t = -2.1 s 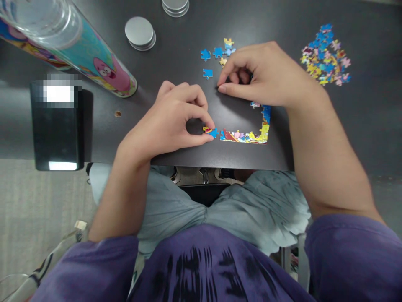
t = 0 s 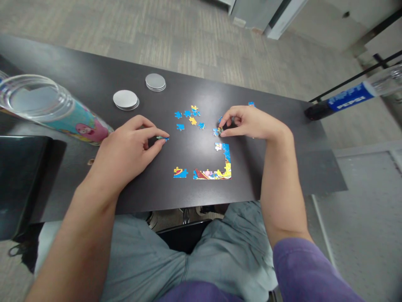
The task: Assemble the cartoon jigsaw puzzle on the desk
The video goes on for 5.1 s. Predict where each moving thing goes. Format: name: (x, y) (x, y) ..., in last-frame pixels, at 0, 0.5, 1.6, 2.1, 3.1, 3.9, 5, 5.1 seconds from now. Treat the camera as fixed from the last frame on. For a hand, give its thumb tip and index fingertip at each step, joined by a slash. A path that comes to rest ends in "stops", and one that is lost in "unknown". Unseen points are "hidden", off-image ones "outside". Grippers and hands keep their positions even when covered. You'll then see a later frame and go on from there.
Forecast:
yellow puzzle piece: (193, 121) (193, 121) (193, 121) (190, 136) (194, 137) stops
yellow and blue corner puzzle piece: (194, 108) (194, 108) (194, 108) (194, 108) (196, 114) (180, 127) (171, 173) (171, 173)
green and yellow patterned puzzle piece: (220, 130) hidden hidden hidden hidden hidden (209, 125) (209, 125)
left hand: (162, 139)/(167, 138) (165, 139)/(170, 135) (167, 140)/(170, 138) (164, 140)/(171, 137) (166, 141)/(169, 138) (171, 138)/(171, 132) (170, 170)/(162, 173) (170, 170)/(161, 173)
right hand: (217, 138)/(223, 131) (213, 136)/(218, 130) (196, 128)/(189, 126) (190, 141)/(190, 136) (196, 116)/(196, 113) (173, 133)/(185, 124) (177, 144)/(185, 135) (178, 143)/(185, 135)

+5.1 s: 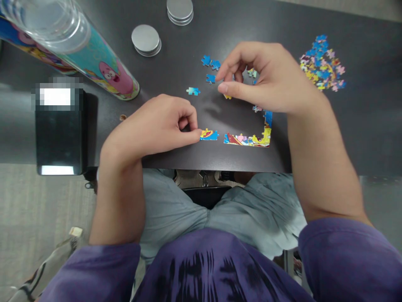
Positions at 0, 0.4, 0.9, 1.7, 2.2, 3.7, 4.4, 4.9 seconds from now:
joined blue, red and yellow puzzle pieces: (210, 135) (210, 135) (210, 135) (210, 135) (210, 135) (213, 136) (219, 137) (220, 137)
yellow puzzle piece: (227, 96) (227, 96) (226, 93) (227, 97) (202, 129) (204, 132) (208, 133) (209, 133)
yellow and blue corner puzzle piece: (199, 136) hidden hidden hidden hidden (201, 137) (206, 139) (207, 139)
left hand: (198, 133)/(189, 136) (204, 133)/(190, 135) (207, 131)/(190, 133) (201, 134)/(190, 130) (200, 133)/(192, 130) (211, 136)/(209, 135) (215, 138)/(215, 136) (218, 139)/(218, 135)
right hand: (211, 97)/(219, 86) (219, 87)/(221, 82) (224, 106)/(224, 90) (217, 116)/(222, 105) (202, 138)/(202, 127) (212, 86)/(221, 84) (215, 89)/(219, 84) (217, 88)/(217, 83)

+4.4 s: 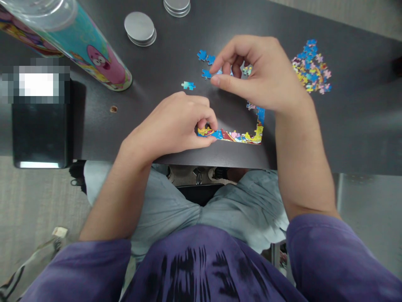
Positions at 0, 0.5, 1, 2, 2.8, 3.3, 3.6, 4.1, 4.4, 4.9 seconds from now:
green and yellow patterned puzzle piece: (247, 70) (247, 70) (247, 70) (247, 70) (241, 77) (214, 94) (213, 98) (209, 107) (206, 114) (203, 114)
left hand: (209, 135)/(209, 133) (212, 135)/(213, 131) (214, 128)/(214, 129) (191, 100)/(189, 98) (187, 90)/(186, 90) (198, 93)/(199, 89) (197, 91)/(198, 94) (199, 123)/(192, 117) (196, 125)/(190, 118) (196, 125)/(188, 119)
right hand: (210, 85)/(215, 79) (213, 83)/(212, 78) (214, 82)/(213, 77) (251, 62)/(265, 59) (238, 91)/(248, 78) (209, 106)/(219, 95) (207, 106)/(209, 99) (202, 110)/(206, 95) (200, 117)/(201, 96) (194, 122)/(200, 104)

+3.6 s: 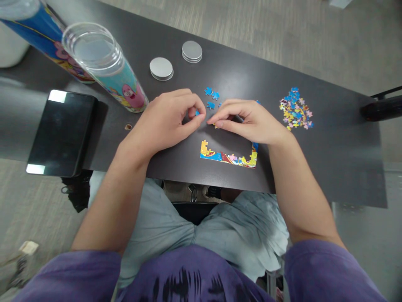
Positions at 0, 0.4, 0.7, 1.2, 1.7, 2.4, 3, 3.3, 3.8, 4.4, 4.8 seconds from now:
pale green and blue puzzle piece: (197, 113) hidden hidden hidden hidden (194, 117) (193, 117) (204, 116) (212, 118) (207, 132) (207, 129)
green and yellow patterned puzzle piece: (215, 126) (211, 133) (208, 138) stops
blue puzzle piece: (211, 106) (211, 106) (211, 106) (211, 106) (211, 106) (205, 112) (207, 116) hidden hidden hidden (206, 114)
left hand: (202, 119)/(203, 121) (201, 144)/(195, 139) (197, 145)/(193, 139) (198, 145)/(191, 140) (199, 126)/(195, 124) (189, 115)/(196, 116) (196, 122)/(193, 117) (203, 111)/(202, 109) (207, 137)/(205, 124) (202, 138)/(204, 122) (203, 133)/(207, 114)
right hand: (209, 132)/(212, 126) (205, 135)/(209, 123) (202, 140)/(205, 123) (197, 144)/(204, 129) (228, 98)/(237, 99) (211, 116)/(205, 112) (210, 117)/(206, 114) (200, 124)/(207, 120) (206, 119)/(211, 113) (202, 130)/(206, 121) (206, 114)/(211, 113)

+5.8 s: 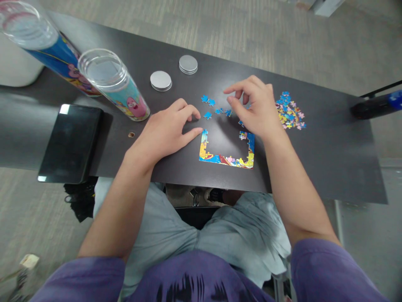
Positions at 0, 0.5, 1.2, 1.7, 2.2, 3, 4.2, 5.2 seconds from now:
blue puzzle piece: (208, 116) (209, 117) (206, 121) (205, 125) (205, 127) stops
blue puzzle piece: (205, 99) (205, 99) (205, 99) (205, 99) (205, 99) (205, 99) (205, 99) (197, 104)
left hand: (196, 130)/(198, 120) (202, 129)/(206, 121) (201, 138)/(199, 125) (202, 138)/(199, 126) (201, 139)/(199, 126) (201, 139)/(205, 126) (201, 141)/(201, 128) (197, 109)/(201, 106)
right hand: (224, 99)/(221, 96) (210, 117)/(211, 114) (207, 123)/(207, 119) (201, 129)/(209, 122) (203, 123)/(209, 121) (229, 86)/(240, 92) (222, 102)/(222, 101) (225, 105)/(227, 107)

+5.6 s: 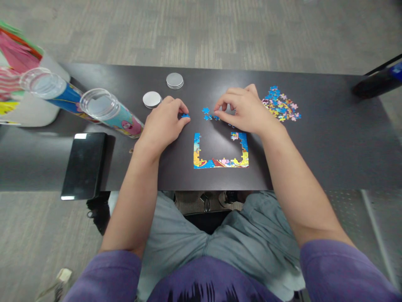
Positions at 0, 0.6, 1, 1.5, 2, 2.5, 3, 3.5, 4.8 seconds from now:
blue puzzle piece: (185, 116) (201, 111) (201, 111) (204, 113) (221, 105) hidden hidden hidden hidden
blue and pale pink puzzle piece: (208, 117) (208, 117) (208, 117) (208, 117) (208, 117) (208, 118) (208, 121) (204, 135) (203, 136)
left hand: (186, 120)/(185, 116) (200, 113)/(196, 107) (211, 108)/(196, 108) (208, 106)/(195, 109) (194, 121)/(193, 119) (197, 142)/(197, 135) (196, 142)/(196, 136) (197, 142)/(194, 136) (199, 135)/(194, 134)
right hand: (214, 115)/(215, 114) (205, 118)/(207, 116) (200, 120)/(206, 117) (199, 120)/(209, 119) (217, 102)/(222, 103) (207, 121)/(209, 118) (204, 125)/(208, 120) (202, 140)/(206, 135) (214, 112)/(217, 111)

